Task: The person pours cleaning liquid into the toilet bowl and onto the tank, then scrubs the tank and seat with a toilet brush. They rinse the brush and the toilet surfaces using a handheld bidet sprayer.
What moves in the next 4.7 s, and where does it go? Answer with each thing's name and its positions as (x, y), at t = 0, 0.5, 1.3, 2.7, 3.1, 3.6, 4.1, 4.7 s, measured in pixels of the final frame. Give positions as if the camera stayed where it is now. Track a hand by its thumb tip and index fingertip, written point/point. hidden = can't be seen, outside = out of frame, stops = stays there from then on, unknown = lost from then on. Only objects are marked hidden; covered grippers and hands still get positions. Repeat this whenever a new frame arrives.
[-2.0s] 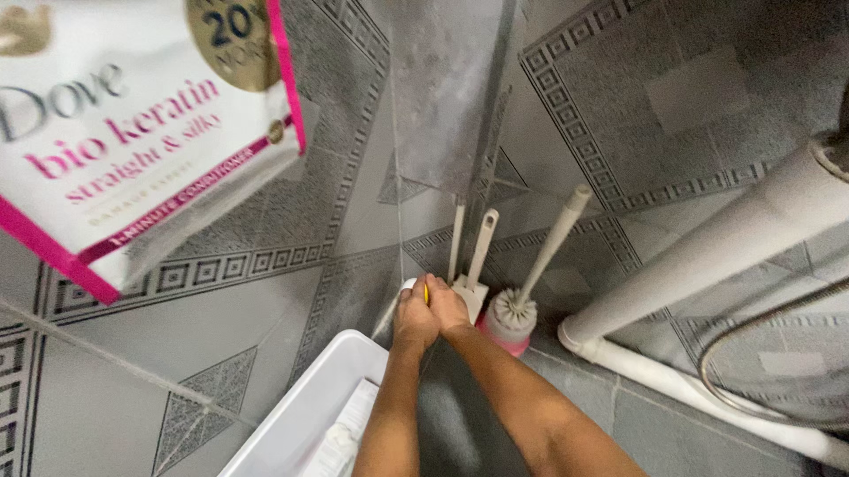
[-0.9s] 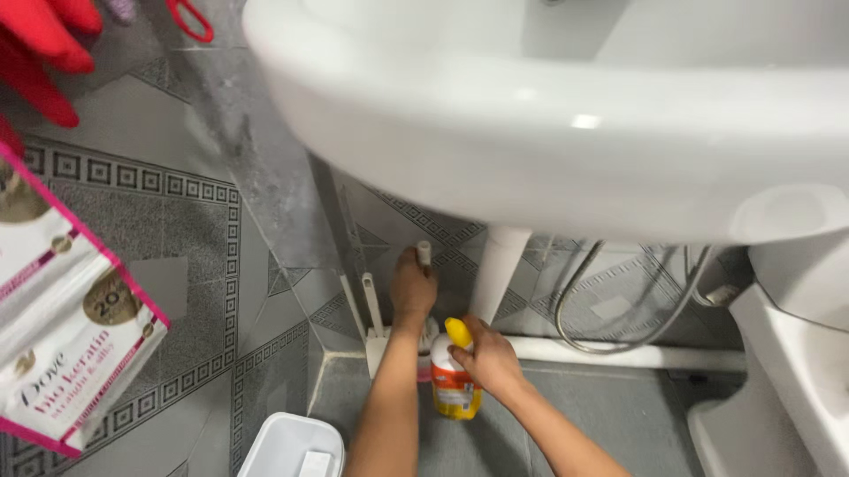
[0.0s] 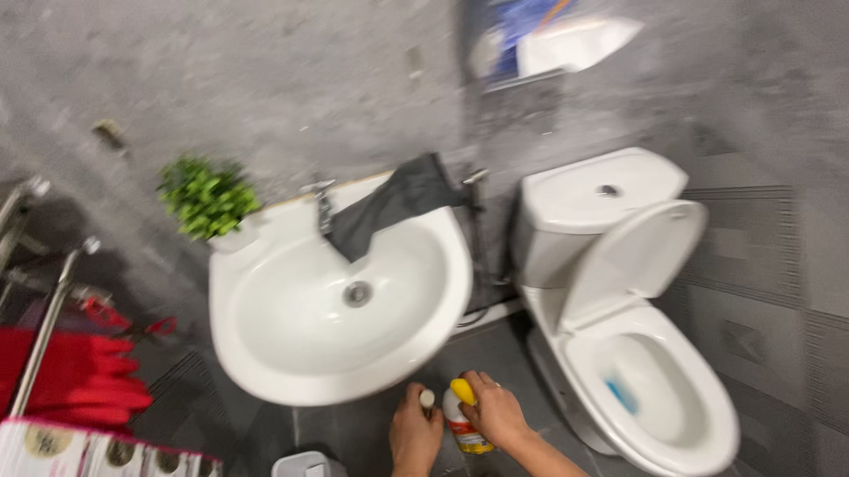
orange and yellow toilet cleaner bottle: (467, 424) (581, 400) (611, 351) (736, 282) (733, 280) (732, 287) (718, 283) (709, 271)
yellow bottle cap: (463, 391) (587, 377) (634, 327) (730, 195) (726, 200) (722, 211) (719, 198) (742, 166)
white toilet brush with round head: (426, 401) (503, 396) (534, 402) stops
white toilet lid: (634, 262) (634, 262) (634, 262) (664, 254) (666, 251) (643, 260) (764, 217) (764, 217)
left hand: (437, 405)/(426, 390) (513, 383)/(506, 373) (614, 375)/(602, 334) (780, 158)/(782, 141) (729, 173)/(721, 173) (627, 275)/(622, 254) (727, 187)/(730, 174) (757, 176)/(754, 149)
right hand: (462, 408)/(464, 380) (584, 392)/(589, 362) (625, 338)/(632, 314) (758, 301)/(715, 269) (744, 298)/(712, 279) (738, 303)/(718, 288) (729, 301)/(702, 284) (716, 287)/(695, 272)

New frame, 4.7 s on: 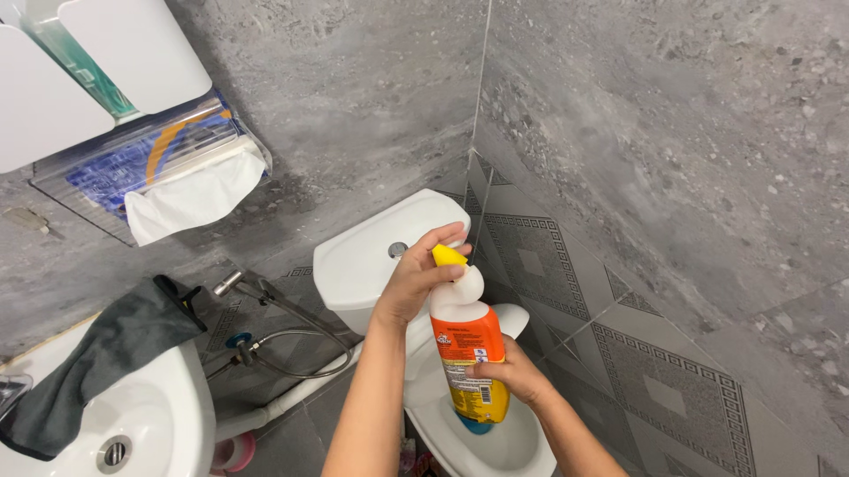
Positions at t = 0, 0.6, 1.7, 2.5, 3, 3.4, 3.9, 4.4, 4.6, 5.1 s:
orange and yellow toilet cleaner bottle: (470, 347) (483, 309) (460, 254) (421, 302) (465, 305) (502, 265) (452, 241) (423, 290) (451, 320) (483, 367)
yellow bottle cap: (448, 257) (395, 257) hidden (465, 385) (439, 359) (443, 351) (433, 349) (436, 374) (436, 397) hidden
left hand: (459, 270)/(460, 230) (398, 247)/(400, 241) (500, 441)/(508, 436) (467, 391)/(470, 386) (445, 356)/(453, 355) (448, 350)/(455, 350) (439, 345)/(445, 345) (440, 372)/(446, 370) (444, 394)/(450, 394) (464, 419)/(467, 418)
right hand: (471, 373)/(463, 346) (482, 322)/(476, 304) (451, 255)/(453, 260) (411, 306)/(411, 298) (457, 309)/(454, 303) (492, 268)/(493, 267) (445, 244)/(440, 241) (423, 297)/(414, 282) (451, 329)/(440, 311) (479, 375)/(466, 351)

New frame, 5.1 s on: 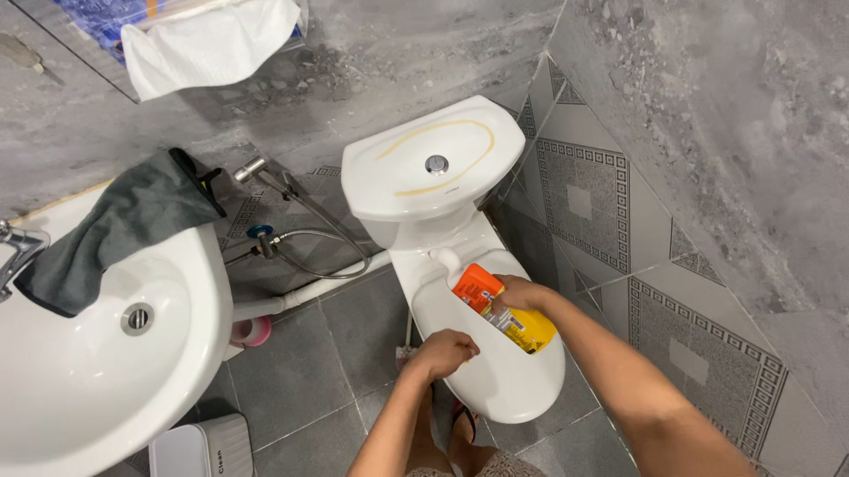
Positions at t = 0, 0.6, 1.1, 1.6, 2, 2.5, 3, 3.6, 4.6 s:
orange and yellow toilet cleaner bottle: (500, 306) (530, 289) (555, 325) (546, 387) (566, 438) (589, 450) (570, 436) (610, 448) (550, 329)
yellow bottle cap: hidden hidden hidden (456, 388) (467, 411) (477, 432) (486, 420) (484, 429) (407, 258)
white toilet lid: (488, 338) (488, 338) (488, 338) (488, 338) (488, 338) (476, 336) (473, 326) (496, 339) (469, 242)
left hand: (472, 353)/(475, 352) (480, 360)/(481, 358) (481, 374)/(484, 371) (466, 392)/(469, 386) (460, 400)/(463, 395) (473, 412)/(479, 413) (482, 402)/(485, 403) (476, 408)/(477, 412) (396, 238)/(403, 245)
right hand: (495, 314)/(486, 287) (523, 292)/(520, 269) (547, 326)/(544, 304) (538, 389)/(536, 362) (558, 443)/(552, 408) (583, 465)/(583, 416) (564, 453)/(578, 415) (607, 465)/(616, 428) (547, 340)/(552, 298)

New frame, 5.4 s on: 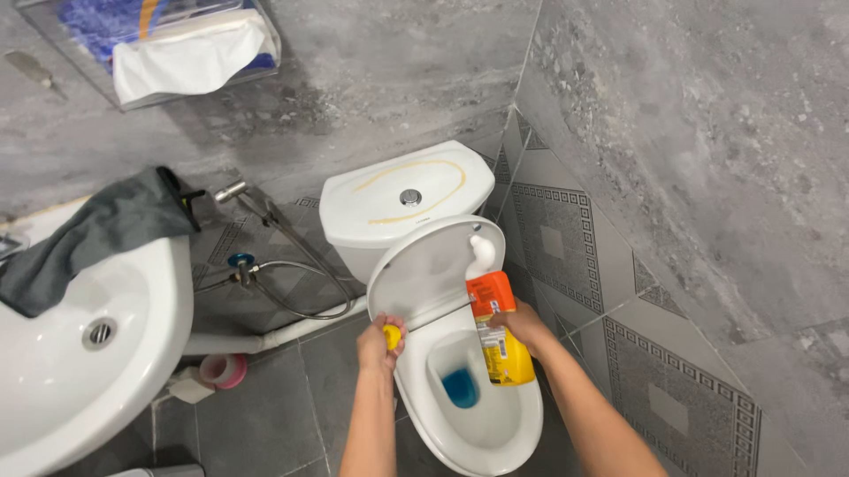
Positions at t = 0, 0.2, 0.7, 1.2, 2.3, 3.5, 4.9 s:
orange and yellow toilet cleaner bottle: (499, 322) (486, 317) (466, 326) (503, 328) (493, 394) (582, 408) (561, 418)
yellow bottle cap: (391, 337) (401, 368) (408, 385) (407, 388) (408, 400) (459, 465) outside
left hand: (381, 315)/(392, 320) (390, 344)/(400, 350) (395, 361)/(405, 366) (395, 364)/(405, 369) (395, 376)/(406, 380) (457, 435)/(460, 440) (472, 456)/(474, 454)
right hand: (491, 324)/(490, 304) (479, 317)/(476, 304) (457, 330)/(455, 314) (494, 328)/(495, 320) (490, 399)/(479, 378) (577, 411)/(569, 392) (559, 432)/(561, 400)

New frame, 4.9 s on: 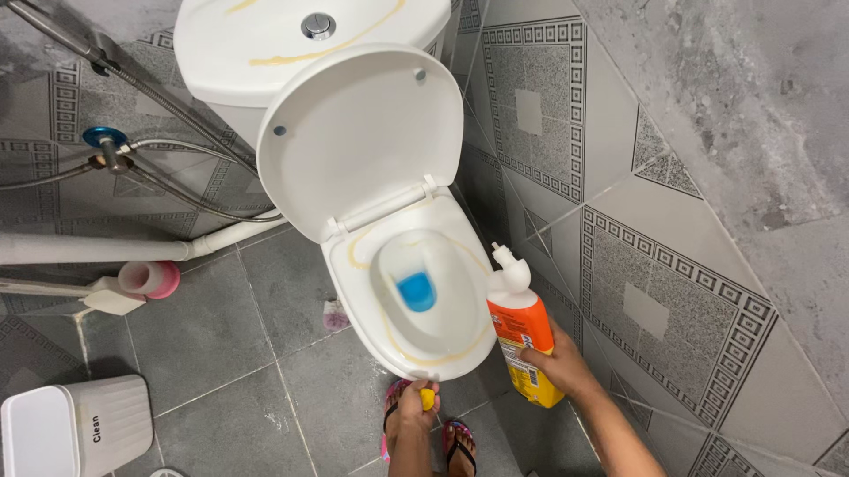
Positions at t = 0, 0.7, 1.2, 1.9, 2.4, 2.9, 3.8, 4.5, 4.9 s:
orange and yellow toilet cleaner bottle: (525, 337) (559, 362) (559, 368) (501, 318) (444, 278) (430, 321) (548, 370) (477, 285) (483, 358)
yellow bottle cap: (427, 399) (424, 407) (350, 282) (315, 173) (306, 187) (275, 255) (348, 341) (321, 348) (337, 335)
white toilet seat ring: (418, 291) (426, 289) (396, 221) (371, 144) (368, 136) (367, 164) stops
left hand: (426, 373)/(429, 371) (421, 383)/(425, 384) (349, 251)/(355, 253) (313, 139)/(307, 133) (310, 153)/(306, 139) (278, 222)/(287, 205) (353, 314)/(357, 296) (317, 321)/(327, 307) (322, 318)/(335, 312)
right hand: (520, 353)/(527, 316) (553, 382)/(563, 339) (558, 393)/(560, 333) (491, 317)/(490, 293) (434, 281)/(434, 266) (421, 325)/(417, 303) (539, 374)/(541, 361) (468, 289)/(467, 276) (477, 365)/(463, 346)

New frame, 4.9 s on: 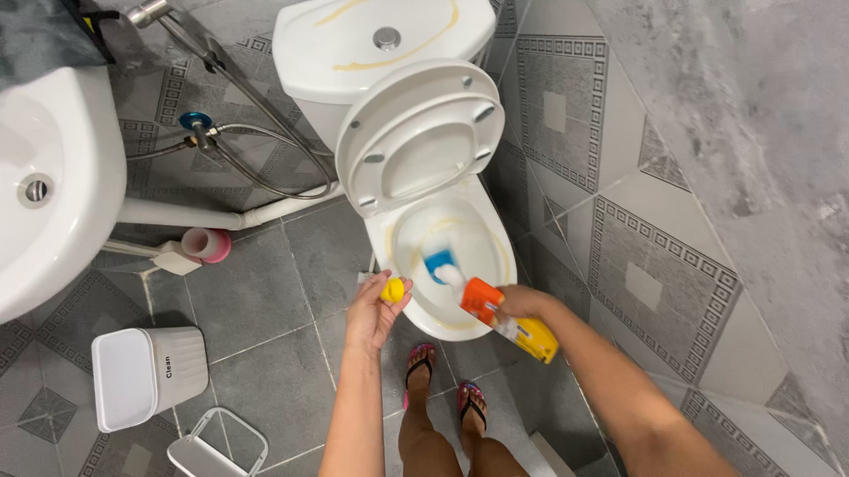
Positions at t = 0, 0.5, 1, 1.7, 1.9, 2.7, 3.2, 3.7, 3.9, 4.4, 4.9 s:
orange and yellow toilet cleaner bottle: (505, 317) (535, 322) (510, 324) (505, 328) (507, 334) (426, 386) outside outside outside (52, 413) (80, 339)
yellow bottle cap: (393, 290) (420, 282) (485, 234) (507, 261) (525, 287) (372, 391) outside outside outside (45, 413) (74, 337)
left hand: (381, 276)/(390, 273) (408, 271)/(417, 262) (509, 231)/(494, 204) (523, 267)/(524, 230) (521, 303)/(519, 228) (367, 348)/(289, 263) outside outside outside (20, 416)/(7, 434) (60, 350)/(38, 359)
right hand: (501, 322)/(488, 307) (532, 335)/(538, 292) (503, 346)/(523, 290) (496, 349)/(519, 289) (497, 351)/(521, 292) (426, 413)/(412, 340) outside/(231, 476) outside/(222, 455) outside/(126, 431) (84, 428)/(62, 391) (121, 347)/(107, 317)

